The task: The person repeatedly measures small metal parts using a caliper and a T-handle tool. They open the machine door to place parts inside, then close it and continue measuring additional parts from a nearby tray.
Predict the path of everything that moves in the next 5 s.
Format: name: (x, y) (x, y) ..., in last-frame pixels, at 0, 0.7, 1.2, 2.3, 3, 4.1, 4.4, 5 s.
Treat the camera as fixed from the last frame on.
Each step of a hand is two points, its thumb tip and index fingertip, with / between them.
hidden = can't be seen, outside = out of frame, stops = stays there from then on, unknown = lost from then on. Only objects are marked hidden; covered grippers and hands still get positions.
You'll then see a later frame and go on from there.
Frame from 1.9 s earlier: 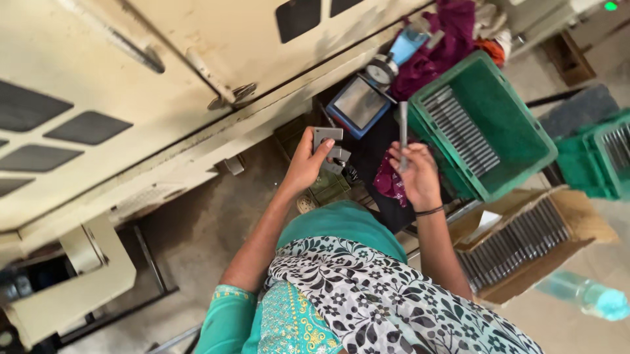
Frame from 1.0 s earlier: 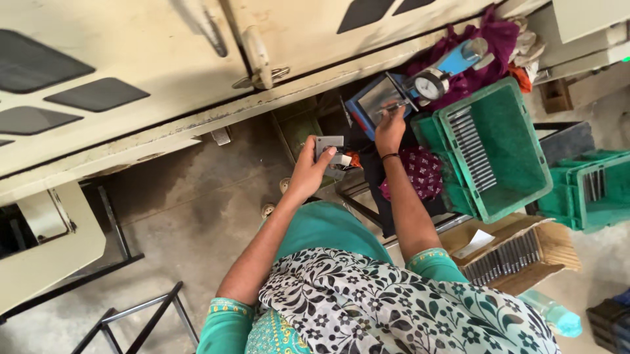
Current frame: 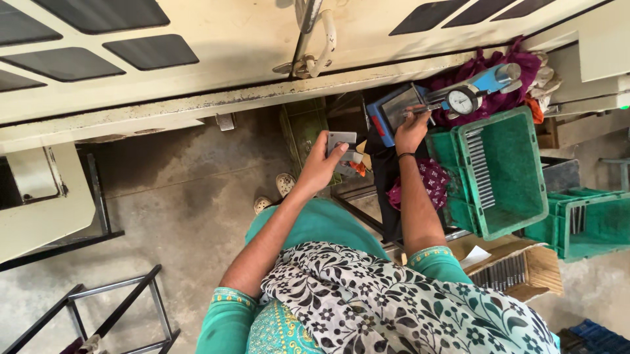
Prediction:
flat steel snap gauge: (343, 150) (344, 150) (340, 152) (382, 157) (367, 148) (413, 246) (389, 242) (364, 287)
steel rod: (421, 109) (421, 110) (422, 108) (504, 176) (481, 155) hidden hidden hidden
steel rod: hidden hidden hidden hidden hidden (476, 273) (473, 276) (418, 339)
left hand: (346, 145)/(341, 138) (347, 145)/(343, 139) (343, 146)/(340, 141) (386, 152)/(382, 150) (371, 143)/(368, 140) (416, 247)/(418, 240) (390, 246)/(395, 234) (379, 275)/(379, 280)
right hand: (411, 103)/(418, 96) (409, 105)/(416, 97) (410, 103)/(417, 94) (525, 166)/(518, 168) (487, 138)/(498, 132) (475, 273)/(488, 271) (483, 272)/(484, 271) outside/(426, 346)

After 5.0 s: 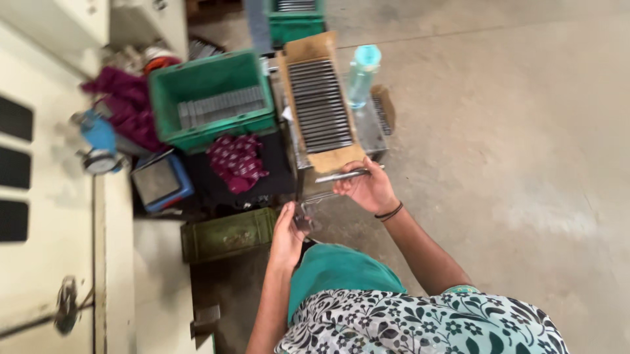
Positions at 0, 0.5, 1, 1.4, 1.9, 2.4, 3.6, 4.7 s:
flat steel snap gauge: (302, 219) (366, 222) (478, 205) (518, 191) (522, 185) (516, 185) (465, 159) (284, 227)
steel rod: (342, 176) (416, 207) (527, 227) (569, 213) (570, 211) (581, 212) (527, 159) (302, 195)
left hand: (290, 205)/(297, 204) (357, 201)/(367, 208) (482, 183)/(483, 194) (530, 168)/(527, 181) (536, 164)/(529, 175) (529, 164)/(522, 174) (466, 139)/(466, 145) (258, 224)/(269, 218)
right hand: (367, 160)/(346, 171) (441, 194)/(414, 203) (552, 228)/(530, 223) (596, 215)/(574, 208) (594, 214)/(558, 196) (603, 214)/(571, 205) (533, 155)/(505, 155) (299, 184)/(290, 205)

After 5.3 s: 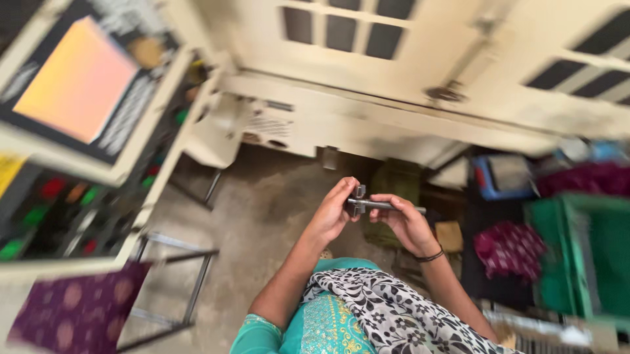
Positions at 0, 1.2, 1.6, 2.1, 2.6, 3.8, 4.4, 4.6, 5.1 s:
flat steel snap gauge: (356, 201) (305, 182) (322, 182) (324, 214) (350, 214) (330, 189) (348, 168) (349, 163) (354, 129)
steel rod: (387, 206) (343, 146) (355, 150) (349, 181) (382, 193) (359, 171) (378, 159) (380, 155) (381, 127)
left hand: (349, 181)/(356, 187) (285, 174)/(293, 173) (302, 177)/(308, 175) (317, 209)/(313, 204) (345, 207)/(341, 200) (329, 188)/(319, 177) (344, 169)/(340, 155) (346, 163)/(342, 150) (351, 127)/(350, 117)
right hand: (394, 200)/(373, 198) (341, 133)/(329, 153) (355, 136)/(342, 156) (351, 165)/(338, 184) (385, 179)/(372, 193) (358, 161)/(343, 175) (381, 150)/(363, 159) (383, 146)/(367, 155) (386, 118)/(369, 125)

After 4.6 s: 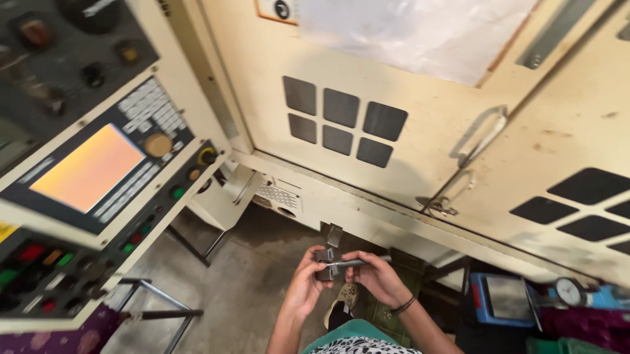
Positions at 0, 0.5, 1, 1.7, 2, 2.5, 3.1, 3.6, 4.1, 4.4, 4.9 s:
flat steel snap gauge: (326, 265) (337, 230) (342, 207) (359, 254) (369, 271) (368, 286) (361, 275) (349, 266) (359, 265) (360, 267) (349, 268)
steel rod: (358, 262) (365, 231) (371, 207) (389, 256) (403, 274) (402, 288) (395, 277) (382, 264) (393, 266) (394, 267) (383, 266)
left hand: (322, 264)/(322, 249) (333, 228)/(336, 217) (343, 204)/(341, 193) (357, 252)/(360, 238) (371, 271)/(370, 255) (365, 283)/(367, 268) (361, 275)/(361, 259) (352, 267)/(348, 252) (361, 265)/(359, 251) (362, 267)/(360, 253) (351, 268)/(348, 254)
right hand: (363, 253)/(346, 259) (371, 223)/(353, 228) (377, 199)/(361, 204) (396, 244)/(377, 251) (404, 263)/(386, 270) (402, 279)/(385, 283) (393, 269)/(377, 273) (380, 257)/(364, 262) (389, 257)/(375, 262) (391, 259)/(375, 264) (379, 259)/(364, 264)

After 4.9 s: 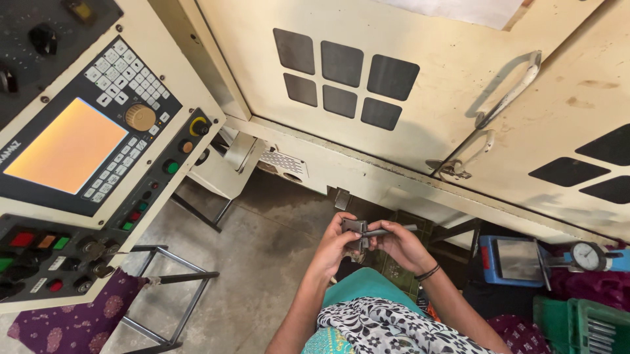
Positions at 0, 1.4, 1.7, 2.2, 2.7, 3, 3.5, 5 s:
flat steel snap gauge: (354, 234) (354, 240) (352, 241) (354, 246) (355, 246) (355, 245) (356, 247) (322, 231)
steel rod: (389, 231) (388, 237) (386, 239) (388, 244) (390, 245) (389, 245) (386, 246) (351, 225)
left hand: (356, 234)/(353, 219) (355, 239)/(352, 224) (353, 241)/(350, 226) (356, 245)/(352, 231) (357, 245)/(354, 231) (353, 244)/(353, 230) (349, 242)/(354, 230) (315, 233)/(317, 218)
right hand: (385, 224)/(370, 230) (385, 230)/(369, 235) (384, 232)/(368, 238) (385, 237)/(370, 242) (387, 237)/(371, 242) (387, 237)/(370, 242) (388, 238)/(371, 243) (350, 218)/(334, 227)

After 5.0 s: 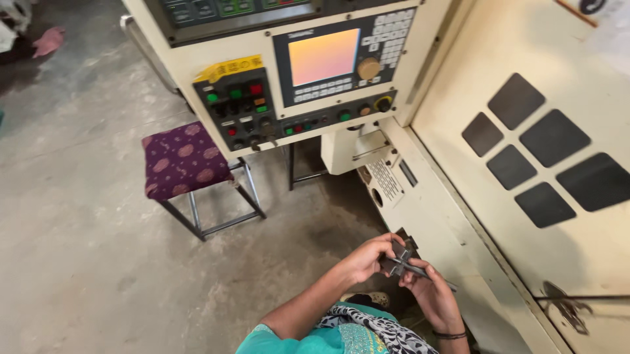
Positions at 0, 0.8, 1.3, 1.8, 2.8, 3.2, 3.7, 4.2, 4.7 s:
flat steel snap gauge: (397, 258) (371, 254) (413, 288) (459, 292) (545, 233) (485, 177) (446, 128) (440, 115) (440, 116)
steel rod: (425, 274) (403, 264) (444, 311) outside (526, 344) (531, 205) (566, 123) (587, 140) (573, 122)
steel rod: hidden hidden hidden hidden hidden hidden (567, 108) (572, 140) (559, 127)
cream sliding machine door with handle: (586, 103) (586, 103) (586, 103) (586, 103) (552, 89) (520, 65) (474, 37) (465, 29) (467, 30)
left hand: (391, 253)/(401, 245) (367, 249)/(375, 239) (409, 279)/(422, 273) (487, 281)/(472, 288) (590, 235)/(573, 231) (511, 150)/(501, 157) (460, 102)/(452, 115) (450, 91)/(440, 106) (448, 92)/(438, 107)
right hand: (430, 268)/(409, 263) (406, 256)/(387, 256) (452, 306)/(429, 295) outside outside/(522, 330) (561, 196)/(547, 187) (594, 99)/(571, 112) (627, 137)/(601, 128) (605, 115)/(582, 103)

